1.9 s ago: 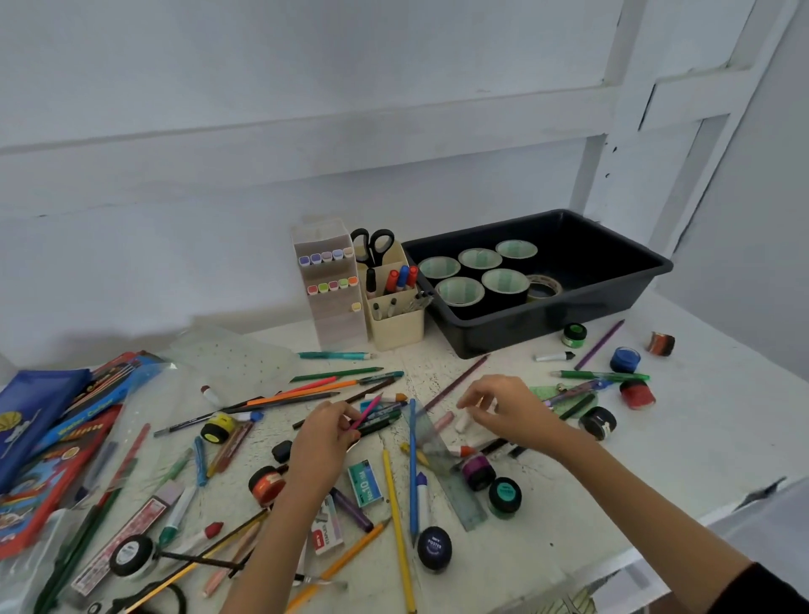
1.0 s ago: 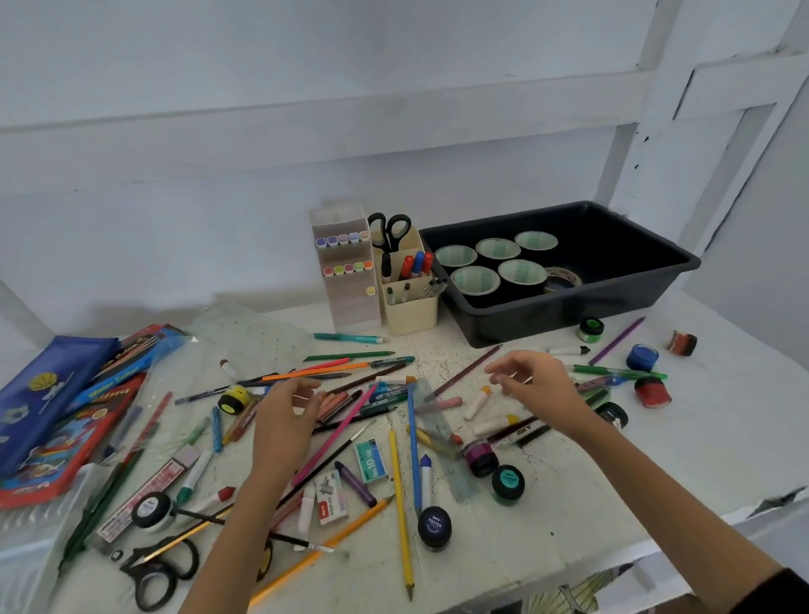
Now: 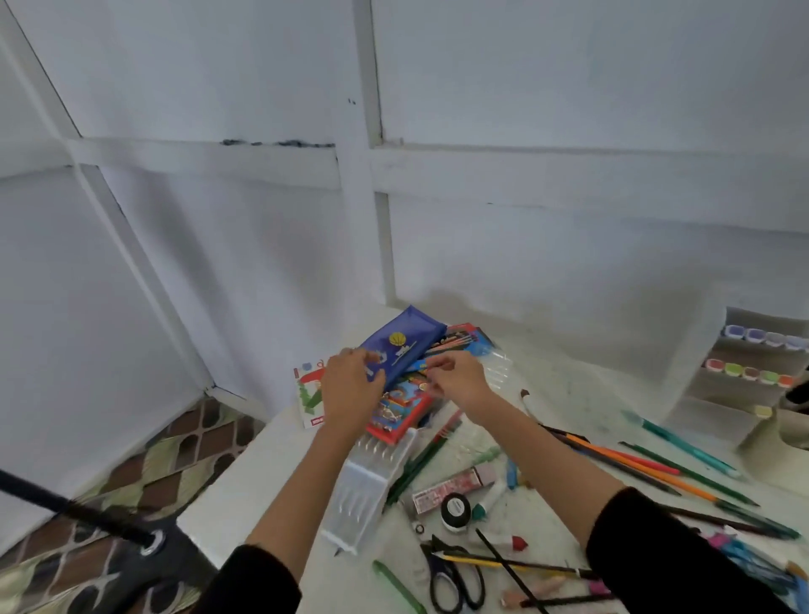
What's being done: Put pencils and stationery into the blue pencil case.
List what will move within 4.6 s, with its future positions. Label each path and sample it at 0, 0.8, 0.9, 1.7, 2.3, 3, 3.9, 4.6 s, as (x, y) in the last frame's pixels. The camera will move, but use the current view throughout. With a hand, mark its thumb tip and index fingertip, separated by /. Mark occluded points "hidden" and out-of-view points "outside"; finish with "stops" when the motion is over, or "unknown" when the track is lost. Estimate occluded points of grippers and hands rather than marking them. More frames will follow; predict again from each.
blue mesh pencil case: (398, 344) (431, 304) (438, 290) (752, 543) outside outside outside outside
left hand: (380, 369)/(376, 360) (414, 322)/(417, 316) (424, 316)/(426, 304) (699, 496)/(712, 484) (782, 593)/(784, 531) (807, 602)/(785, 530) outside outside
right hand: (430, 373)/(426, 366) (420, 327)/(407, 324) (438, 317)/(424, 319) outside/(793, 543) outside outside outside outside

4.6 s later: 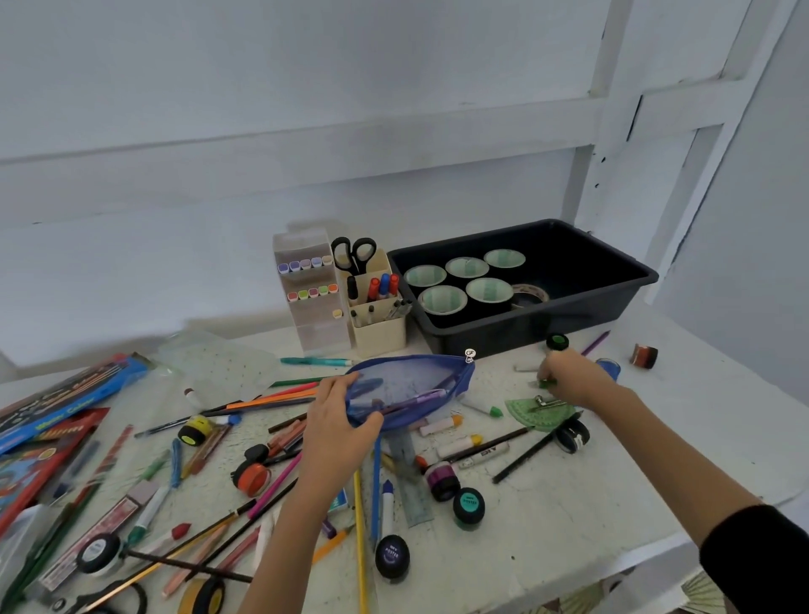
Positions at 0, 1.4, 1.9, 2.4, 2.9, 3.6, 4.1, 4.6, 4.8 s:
blue mesh pencil case: (407, 390) (425, 391) (424, 393) (409, 398) (420, 390) (416, 391) (409, 391) (399, 388) (377, 372)
green pen: (546, 382) (433, 403) (432, 403) (411, 411) (431, 405) (429, 404) hidden hidden hidden
blue and silver compass: (551, 404) (551, 404) (518, 365) (393, 400) hidden hidden hidden hidden hidden
green protractor: (538, 413) (538, 413) (538, 413) (538, 413) (538, 413) (542, 401) (404, 375) (410, 400) (392, 385)
left hand: (376, 406)/(360, 367) (395, 406)/(381, 366) (394, 407)/(383, 373) (396, 410)/(381, 369) (392, 403)/(377, 367) (390, 400)/(371, 368) (391, 399)/(373, 365) (386, 401)/(369, 364) (365, 386)/(343, 350)
right hand: (555, 382)/(540, 375) (528, 361)/(511, 354) (513, 365)/(505, 361) (405, 393)/(396, 394) (485, 343)/(472, 347) (527, 398)/(527, 389) (415, 378)/(413, 368) (426, 408)/(413, 376) (413, 359)/(405, 361)

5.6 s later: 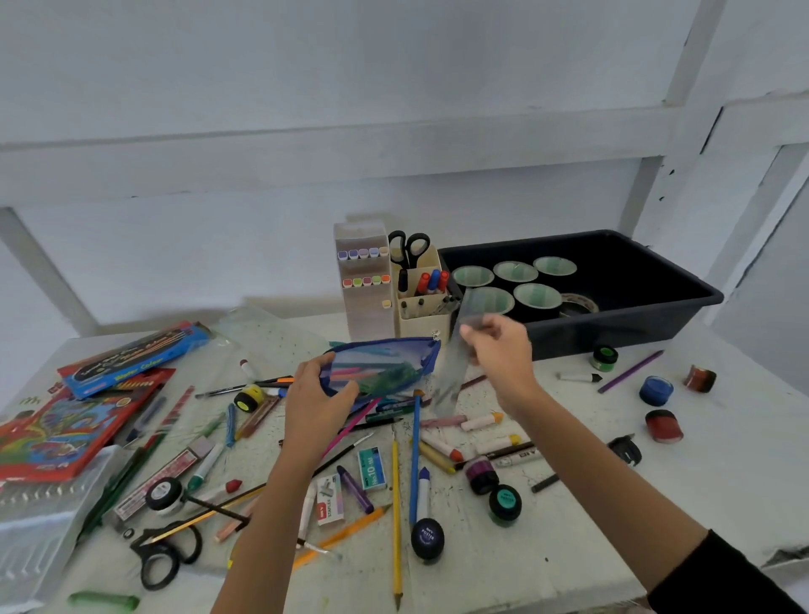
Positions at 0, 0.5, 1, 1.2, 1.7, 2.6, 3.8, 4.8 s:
blue mesh pencil case: (382, 367) (388, 385) (397, 385) (413, 382) (414, 376) (332, 335) (226, 375) (289, 403)
green protractor: (387, 379) (400, 394) (410, 392) (424, 389) (424, 384) (347, 345) (228, 383) hidden
clear plastic ruler: (458, 352) (380, 373) (393, 371) (410, 378) (417, 376) (339, 341) (222, 380) hidden
left hand: (352, 378)/(336, 349) (368, 389)/(362, 358) (376, 389)/(367, 357) (380, 387)/(368, 354) (387, 378)/(371, 351) (292, 347)/(279, 313) (181, 397)/(165, 366) (245, 414)/(250, 389)
right hand: (465, 330)/(462, 328) (401, 361)/(382, 354) (429, 366)/(407, 359) (457, 337)/(444, 332) (527, 403)/(515, 399) (487, 381)/(467, 382) (306, 425)/(285, 425) (304, 414)/(290, 403)

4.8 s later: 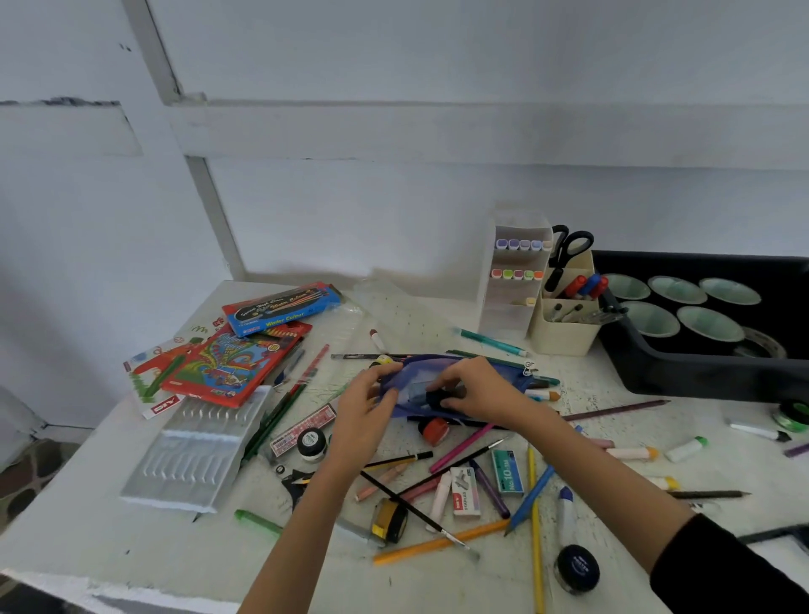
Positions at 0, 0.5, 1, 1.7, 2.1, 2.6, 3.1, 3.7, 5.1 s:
blue mesh pencil case: (436, 386) (434, 397) (411, 407) (434, 396) (444, 384) (431, 379) (416, 380) (419, 305) (470, 400)
pink pencil lead case: (303, 429) (303, 429) (299, 432) (299, 428) (392, 319) (444, 384) hidden hidden (486, 412)
left hand: (393, 386)/(400, 363) (371, 400)/(380, 382) (367, 409)/(373, 392) (369, 414)/(378, 402) (383, 388)/(387, 374) (398, 375)/(404, 359) (375, 373)/(383, 365) (342, 285)/(363, 279) (410, 392)/(427, 372)
right hand: (442, 399)/(427, 384) (388, 349)/(379, 349) (353, 383)/(340, 394) (343, 399)/(336, 402) (398, 293)/(394, 284) (439, 381)/(444, 376) (458, 378)/(444, 360) (477, 283)/(462, 274) (508, 329)/(500, 330)

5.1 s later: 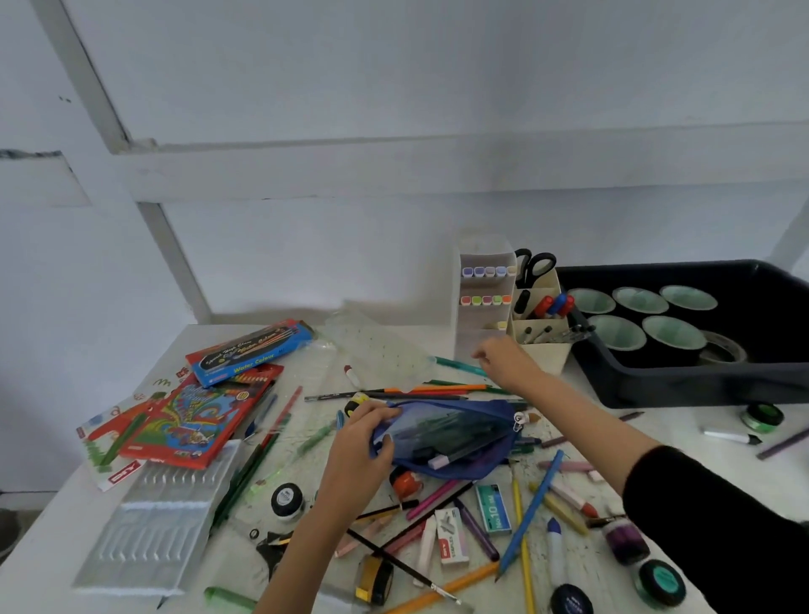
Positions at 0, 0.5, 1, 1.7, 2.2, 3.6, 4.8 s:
blue mesh pencil case: (449, 437) (448, 432) (436, 423) (463, 410) (437, 407) (469, 406) (450, 422)
pink pencil lead case: (465, 448) (463, 447) (449, 442) hidden hidden hidden (482, 424)
turquoise mechanical pencil: (460, 366) (452, 344) (437, 410) hidden hidden hidden hidden
dark teal pen: hidden hidden hidden hidden (510, 434) (426, 413) (465, 413)
left hand: (387, 434)/(403, 411) (390, 431)/(405, 402) (387, 425)/(412, 396) (398, 391)/(411, 386) (371, 382)/(376, 377) (410, 421)/(417, 408) (401, 421)/(402, 419)
right hand: (482, 355)/(474, 355) (462, 363)/(463, 355) (472, 405)/(456, 391) (512, 375)/(499, 372) (519, 435)/(505, 424) (425, 410)/(420, 399) (501, 397)/(485, 395)

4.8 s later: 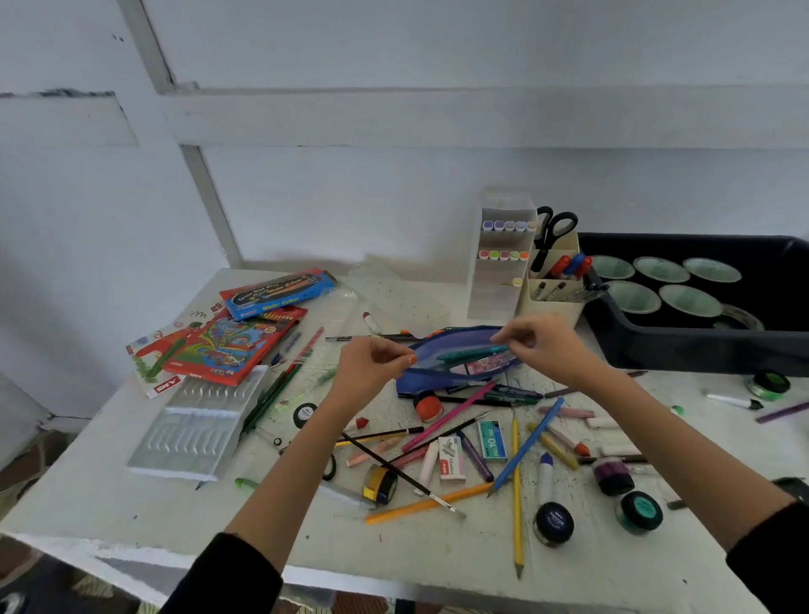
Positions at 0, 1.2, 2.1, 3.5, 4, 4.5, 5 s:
blue mesh pencil case: (458, 360) (469, 355) (451, 354) (590, 385) (598, 387) stops
pink pencil lead case: (488, 363) (495, 359) hidden (631, 390) (610, 394) stops
dark teal pen: (473, 353) (479, 350) (462, 349) (600, 372) stops
yellow and black striped pencil: (373, 436) (386, 406) (469, 352) (578, 379) (594, 381) stops
left hand: (412, 356)/(414, 354) (411, 359)/(410, 353) (418, 341)/(415, 338) (536, 373)/(542, 366) (382, 399)/(394, 384) (328, 423)/(334, 398) (324, 379)/(326, 371)
right hand: (509, 342)/(493, 340) (432, 389)/(424, 390) (493, 347)/(481, 328) (584, 397)/(569, 384) (514, 395)/(499, 396) (437, 441)/(407, 415) (426, 336)/(410, 319)

